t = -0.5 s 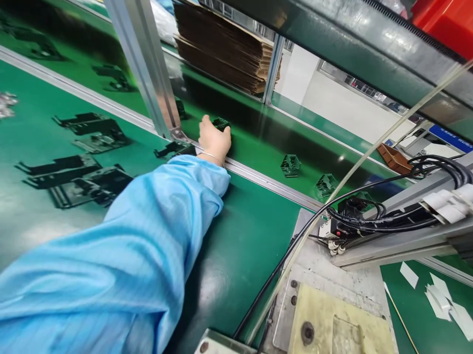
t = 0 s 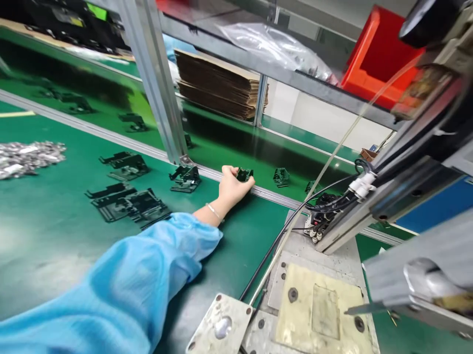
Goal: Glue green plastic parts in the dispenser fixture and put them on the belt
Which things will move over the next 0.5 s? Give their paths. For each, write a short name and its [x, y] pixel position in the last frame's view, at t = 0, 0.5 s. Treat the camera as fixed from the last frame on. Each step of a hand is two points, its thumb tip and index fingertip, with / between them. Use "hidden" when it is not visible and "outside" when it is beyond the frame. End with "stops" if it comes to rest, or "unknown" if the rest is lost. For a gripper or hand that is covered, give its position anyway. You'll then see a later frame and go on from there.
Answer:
green plastic part: [244, 176] [249, 224]
left hand: [252, 179]/[236, 171] [257, 229]/[246, 205]

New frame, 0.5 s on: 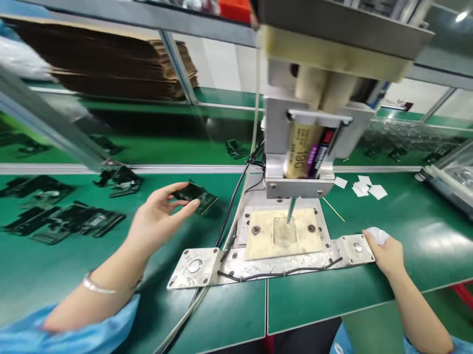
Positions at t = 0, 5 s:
green plastic part: [196, 198] [286, 227]
crumpled white wipe: [377, 235] [361, 197]
left hand: [203, 199]/[189, 184] [234, 189]/[230, 186]
right hand: [364, 230]/[369, 244] [350, 196]/[351, 200]

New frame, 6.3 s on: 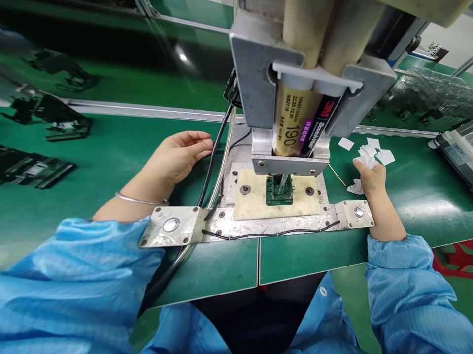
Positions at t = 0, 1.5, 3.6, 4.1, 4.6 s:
green plastic part: hidden [75, 63] [118, 76] [164, 163] [273, 224]
crumpled white wipe: [367, 162] [365, 163] hidden [353, 167] [351, 166]
left hand: [215, 145]/[210, 138] [252, 190]/[251, 150] [146, 95]/[142, 101] [189, 173]/[181, 175] [276, 219]/[267, 194]
right hand: [355, 161]/[360, 167] [352, 162]/[357, 167] [344, 164]/[348, 176] stops

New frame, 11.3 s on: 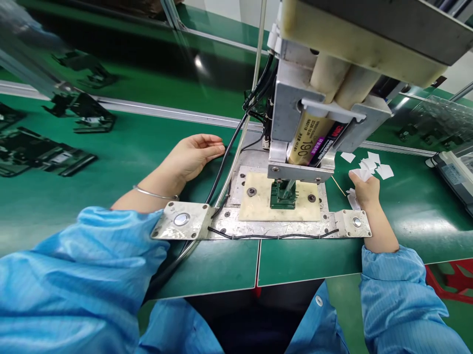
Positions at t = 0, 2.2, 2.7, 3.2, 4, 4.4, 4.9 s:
green plastic part: [84, 111] [84, 111] hidden hidden [282, 193] stops
crumpled white wipe: [361, 175] hidden [356, 181] [353, 178] [351, 177] [360, 192] [365, 183]
left hand: [225, 150]/[219, 141] [118, 89]/[66, 54] [128, 109]/[111, 107] unknown

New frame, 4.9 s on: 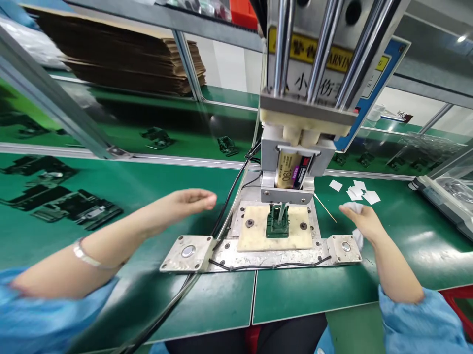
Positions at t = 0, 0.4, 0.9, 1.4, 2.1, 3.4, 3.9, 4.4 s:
crumpled white wipe: [353, 208] [348, 200] stops
left hand: [219, 201]/[217, 200] [220, 183]/[219, 181] [227, 189]/[223, 183] [224, 192]/[223, 184] [216, 195]/[225, 185] [218, 197]/[227, 186] stops
right hand: [339, 210]/[350, 220] [339, 199]/[341, 207] stops

